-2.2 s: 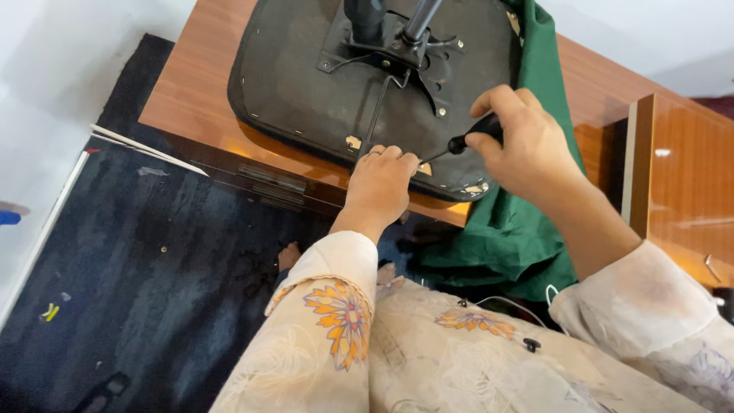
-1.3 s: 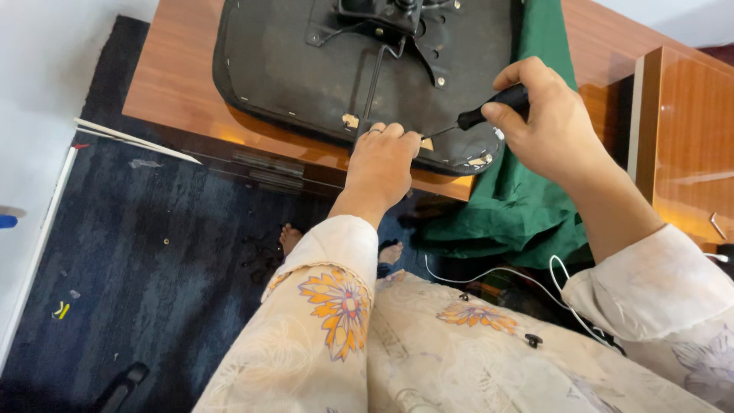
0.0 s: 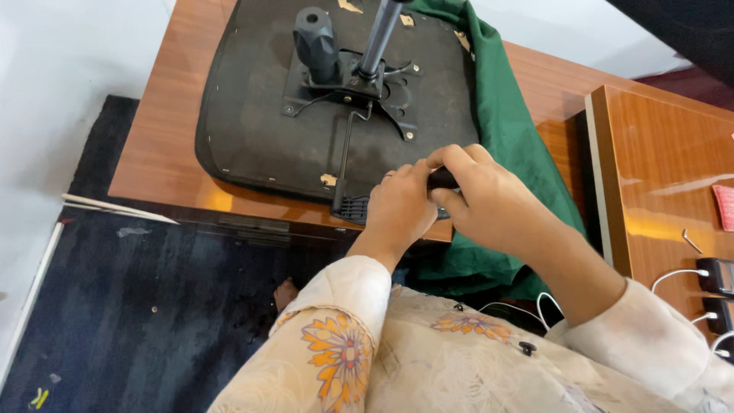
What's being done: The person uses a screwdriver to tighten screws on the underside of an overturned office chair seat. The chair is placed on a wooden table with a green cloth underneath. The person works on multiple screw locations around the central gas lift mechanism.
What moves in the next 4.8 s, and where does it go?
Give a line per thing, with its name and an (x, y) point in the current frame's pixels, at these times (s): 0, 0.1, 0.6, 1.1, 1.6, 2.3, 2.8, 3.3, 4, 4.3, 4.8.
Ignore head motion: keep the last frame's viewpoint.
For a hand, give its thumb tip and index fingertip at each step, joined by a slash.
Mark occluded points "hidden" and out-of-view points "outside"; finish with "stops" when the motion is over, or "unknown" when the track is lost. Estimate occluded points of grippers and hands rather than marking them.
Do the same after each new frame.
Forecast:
black-handled screwdriver: (439, 179) (439, 182) (432, 164) (429, 171) (431, 173) (433, 170) (512, 146) (520, 182) (523, 195) stops
left hand: (431, 191)/(428, 172) (433, 190)/(428, 174) (430, 178)/(416, 173) (404, 201)/(402, 187) (396, 212)/(395, 213) (393, 201)/(391, 202) (380, 202)/(385, 190) (377, 202)/(379, 193) (378, 206)/(380, 196) stops
right hand: (440, 197)/(434, 169) (439, 196)/(432, 172) (429, 172)/(431, 153) (434, 175)/(430, 159) (434, 184)/(431, 161) (436, 179)/(436, 144) (528, 139)/(545, 116) (542, 171)/(556, 153) (539, 190)/(553, 171) (533, 194)/(545, 175) (535, 204)/(545, 183)

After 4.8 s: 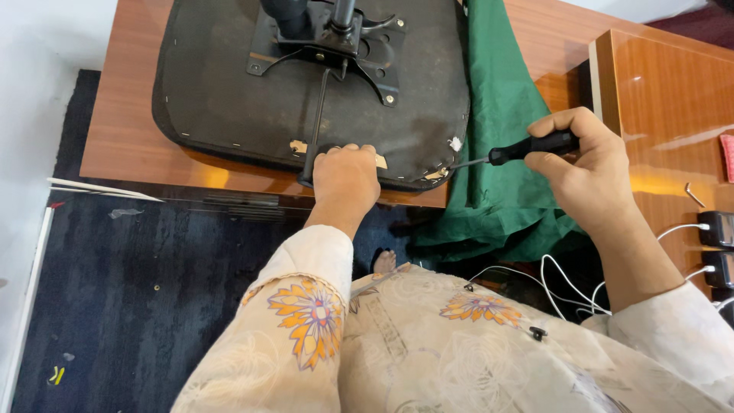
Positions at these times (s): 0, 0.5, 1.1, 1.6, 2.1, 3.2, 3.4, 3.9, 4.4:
black-handled screwdriver: (514, 151) (513, 154) (486, 150) (486, 153) (495, 152) (486, 155) (486, 155) (475, 159) (474, 164)
left hand: (365, 173)/(366, 162) (366, 172)/(367, 161) (428, 177)/(434, 151) (477, 176)/(464, 170) (468, 194)/(459, 168) (454, 189)/(447, 171) (452, 178)/(439, 172) (437, 177)/(426, 174) (434, 177)/(423, 172)
right hand: (528, 158)/(539, 135) (528, 161)/(538, 139) (482, 153)/(490, 136) (485, 163)/(497, 147) (497, 160)/(492, 146) (488, 168)/(490, 137) (488, 167)/(491, 133) (474, 177)/(474, 146) (473, 181)/(476, 150)

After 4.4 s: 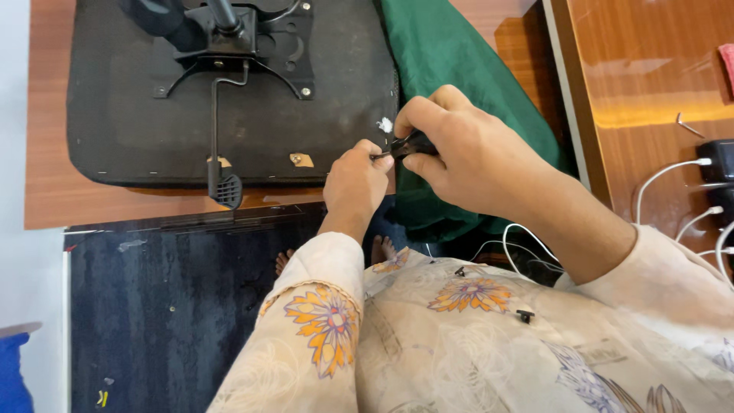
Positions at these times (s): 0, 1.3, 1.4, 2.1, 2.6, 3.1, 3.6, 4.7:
black-handled screwdriver: (408, 146) (433, 119) (433, 120) (432, 118) (429, 124) (440, 123) (435, 124) (437, 129)
left hand: (389, 158)/(379, 154) (386, 186)/(397, 148) (386, 187)/(397, 148) (388, 187)/(397, 148) (392, 181)/(397, 161) (390, 186)/(399, 151) stops
right hand: (412, 164)/(406, 130) (442, 122)/(436, 86) (444, 124)/(437, 87) (444, 122)/(434, 86) (433, 130)/(439, 94) (447, 131)/(451, 96) (444, 135)/(437, 104) (439, 122)/(458, 100)

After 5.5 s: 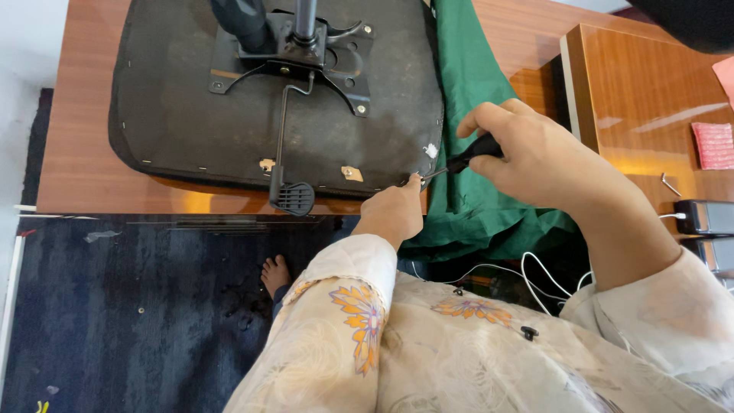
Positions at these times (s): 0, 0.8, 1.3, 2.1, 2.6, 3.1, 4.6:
right hand: (475, 166)/(463, 131) (461, 165)/(465, 135) (461, 160)/(464, 142) (462, 164)/(457, 140) (460, 156)/(464, 132) (462, 158)/(466, 130) (461, 162)/(456, 139)

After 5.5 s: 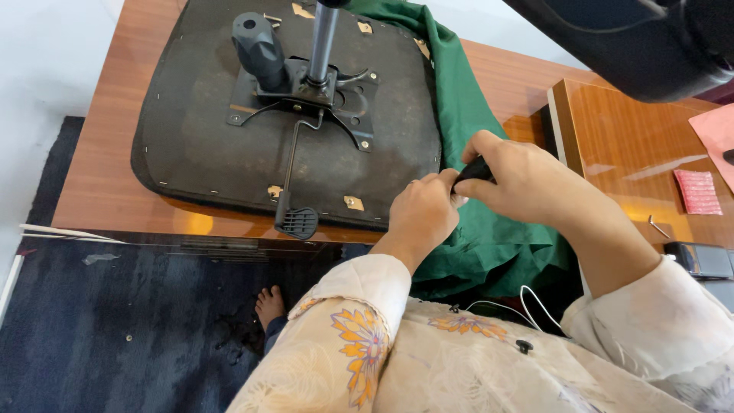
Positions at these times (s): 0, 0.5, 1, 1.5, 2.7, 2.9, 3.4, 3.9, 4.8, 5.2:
right hand: (460, 185)/(473, 158) (468, 191)/(476, 162) (451, 174)/(469, 155) (452, 177)/(472, 159) (464, 189)/(467, 164) (466, 190)/(467, 166) (466, 190)/(468, 166) (467, 192)/(467, 165) (467, 184)/(480, 166) (471, 191)/(465, 175)

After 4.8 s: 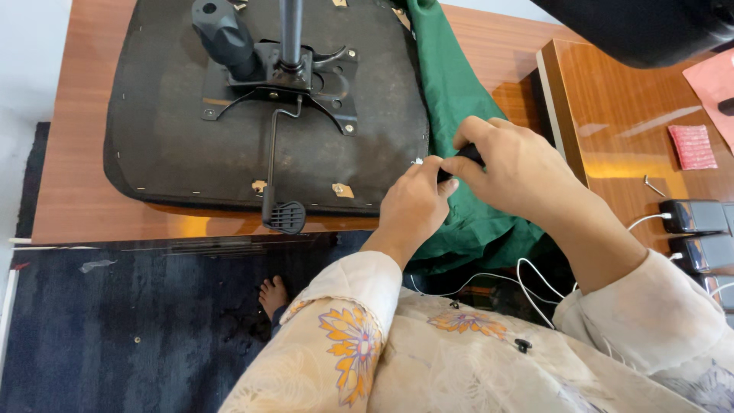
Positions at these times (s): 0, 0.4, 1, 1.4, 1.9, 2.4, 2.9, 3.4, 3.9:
right hand: (454, 167)/(467, 147) (458, 175)/(451, 158) (444, 160)/(447, 143) (463, 175)/(451, 156) (452, 162)/(457, 143) (452, 165)/(449, 138) (454, 168)/(456, 141) (447, 165)/(454, 132) (444, 159)/(457, 133)

